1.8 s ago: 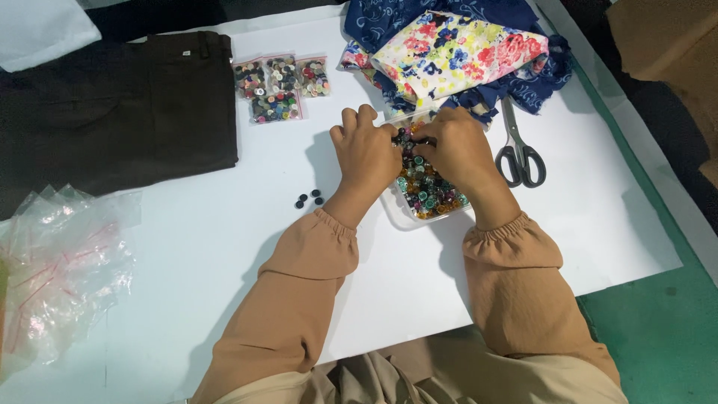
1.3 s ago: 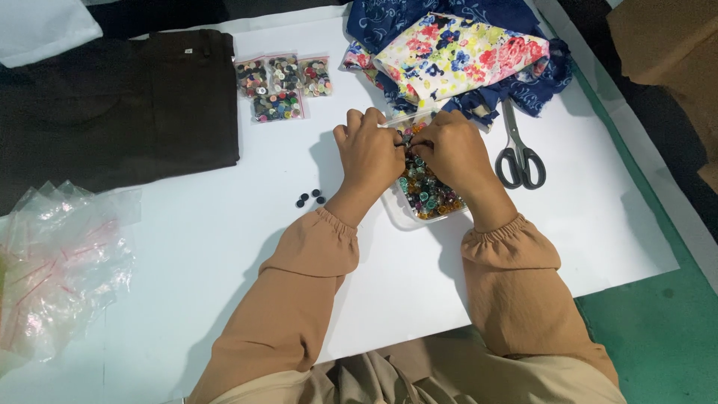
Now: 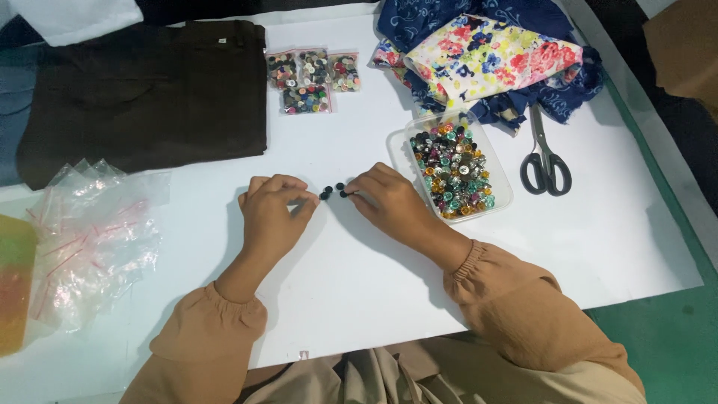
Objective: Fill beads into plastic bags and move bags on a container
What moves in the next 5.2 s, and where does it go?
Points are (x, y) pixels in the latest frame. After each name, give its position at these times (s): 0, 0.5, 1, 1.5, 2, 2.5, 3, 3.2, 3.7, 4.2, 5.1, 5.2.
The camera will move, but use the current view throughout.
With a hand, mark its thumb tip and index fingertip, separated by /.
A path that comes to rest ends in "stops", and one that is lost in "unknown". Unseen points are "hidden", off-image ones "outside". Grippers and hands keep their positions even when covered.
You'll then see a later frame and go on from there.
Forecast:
left hand: (312, 203)/(311, 204) (325, 199)/(325, 202) (322, 197)/(323, 200) (397, 170)/(397, 167) (421, 141)/(425, 145) (421, 143)/(427, 145) (425, 135)/(434, 129) (423, 131)/(433, 127) (410, 130)/(413, 118) (326, 205)/(326, 194) (169, 223)/(161, 212) (124, 248)/(117, 232)
right hand: (354, 195)/(350, 191) (350, 200)/(345, 195) (351, 199)/(347, 196) (442, 133)/(438, 127) (456, 145)/(457, 137) (454, 144)/(453, 139) (458, 139)/(454, 135) (451, 144)/(447, 137) (444, 140)/(444, 130) (355, 200)/(348, 195) (236, 271)/(236, 266) (206, 282)/(200, 276)

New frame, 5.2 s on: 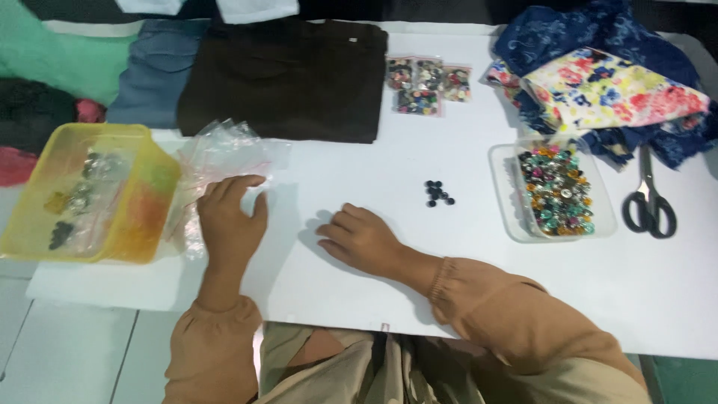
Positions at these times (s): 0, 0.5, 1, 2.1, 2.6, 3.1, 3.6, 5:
small clear zip bag: hidden hidden (195, 224) (182, 236) (356, 124) (404, 168) (403, 178) (392, 173)
black bead: (430, 184) (430, 184) (430, 184) (430, 184) (430, 184) (430, 184) (430, 184) (401, 158)
left hand: (260, 196)/(262, 181) (224, 229)/(224, 221) (198, 227)/(185, 206) (164, 246)/(166, 236) (336, 148)/(326, 148) (412, 156)/(414, 150) (412, 173)/(396, 176) (403, 175)/(393, 173)
right hand: (320, 240)/(319, 234) (252, 222)/(255, 219) (257, 226)/(252, 217) (255, 232)/(246, 211) (360, 156)/(346, 139) (408, 166)/(409, 165) (443, 179)/(437, 176) (405, 164)/(405, 149)

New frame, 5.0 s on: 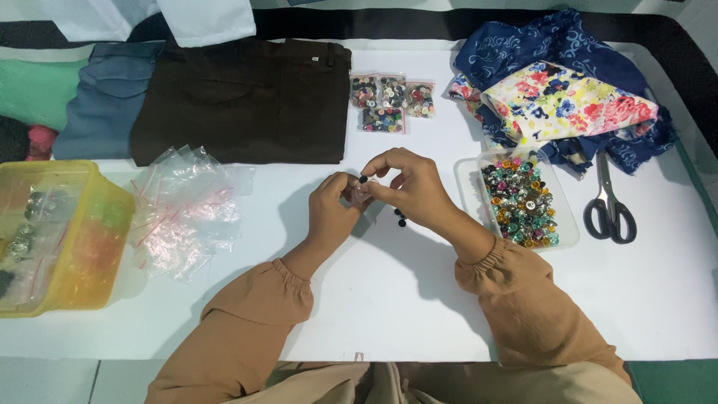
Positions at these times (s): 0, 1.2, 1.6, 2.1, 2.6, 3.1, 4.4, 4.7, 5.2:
small clear zip bag: (358, 193) (372, 197) (369, 199) (367, 192) (367, 192) (368, 194) (365, 189) (368, 190) (371, 198)
black bead: (400, 209) (400, 209) (400, 209) (400, 209) (395, 210) (373, 185) hidden hidden hidden
black bead: (402, 223) (402, 223) (402, 223) (402, 223) (402, 223) (402, 223) hidden (402, 191) (384, 193)
left hand: (369, 194)/(358, 194) (389, 211)/(379, 178) (386, 207)/(368, 182) (382, 198)/(364, 172) (384, 206)/(363, 166) (385, 205)/(365, 169) (379, 200)/(359, 166) (381, 202)/(362, 167) (389, 210)/(372, 179)
right hand: (368, 186)/(365, 171) (391, 193)/(379, 185) (383, 189)/(375, 181) (415, 206)/(400, 201) (405, 210)/(396, 207) (382, 185)/(372, 172) (399, 228)/(392, 221) (398, 199)/(398, 188) (384, 197)/(374, 183)

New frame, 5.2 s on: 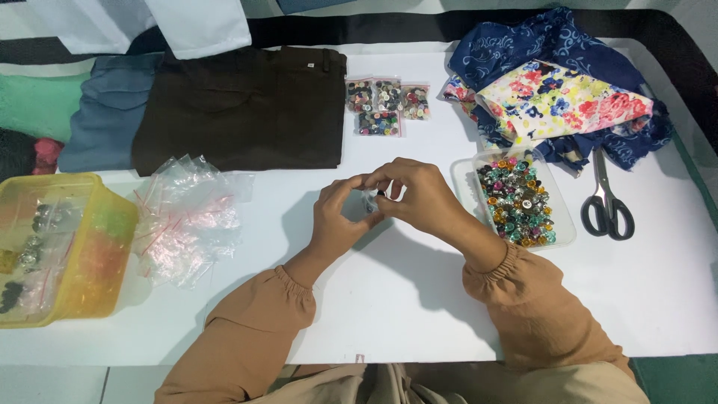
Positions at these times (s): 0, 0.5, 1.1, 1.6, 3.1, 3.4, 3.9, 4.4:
small clear zip bag: (369, 200) (372, 195) (370, 196) (371, 196) (281, 212) (211, 237) (37, 289) outside
black bead: (417, 221) (417, 221) (415, 221) (404, 189) hidden hidden hidden hidden
left hand: (388, 211)/(370, 180) (386, 210)/(368, 174) (384, 209)/(368, 174) (384, 210)/(366, 174) (283, 223)/(283, 213) (233, 245)/(230, 236) (33, 289)/(26, 288) outside
right hand: (381, 198)/(370, 185) (406, 198)/(402, 191) (426, 219)/(416, 214) (405, 196)/(403, 184) (287, 197)/(283, 190) (215, 220)/(203, 200) (55, 276)/(50, 264) (8, 292)/outside

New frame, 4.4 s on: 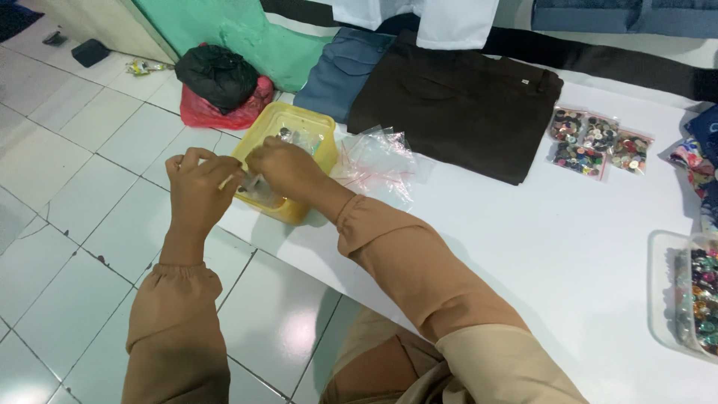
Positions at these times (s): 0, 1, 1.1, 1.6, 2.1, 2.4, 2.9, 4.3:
left hand: (237, 174)/(239, 169) (353, 162)/(366, 147) (409, 170)/(425, 158) (684, 267)/(701, 259) outside outside outside outside
right hand: (264, 174)/(258, 175) (385, 183)/(371, 180) (437, 201)/(423, 195) outside outside outside outside outside

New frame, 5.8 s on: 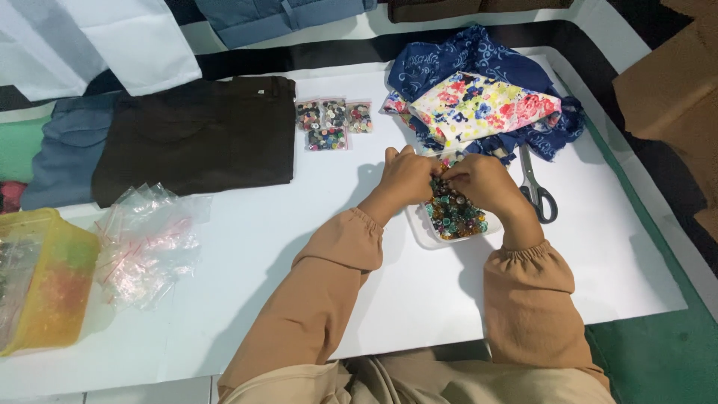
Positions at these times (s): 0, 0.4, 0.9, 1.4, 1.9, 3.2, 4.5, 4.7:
teal bead: hidden hidden hidden hidden (424, 182) (332, 218) stops
teal bead: hidden hidden hidden hidden (439, 184) (341, 216) stops
left hand: (428, 184)/(426, 185) (431, 187)/(433, 183) (431, 185)/(435, 178) (431, 187)/(434, 177) (435, 188)/(436, 180) (333, 222)/(331, 215) (429, 194)/(430, 195) (428, 191)/(426, 194)
right hand: (451, 184)/(443, 176) (457, 196)/(447, 182) (458, 188)/(449, 179) (449, 203)/(443, 193) (447, 191)/(445, 183) (351, 223)/(350, 215) (468, 189)/(462, 182) (465, 189)/(459, 183)

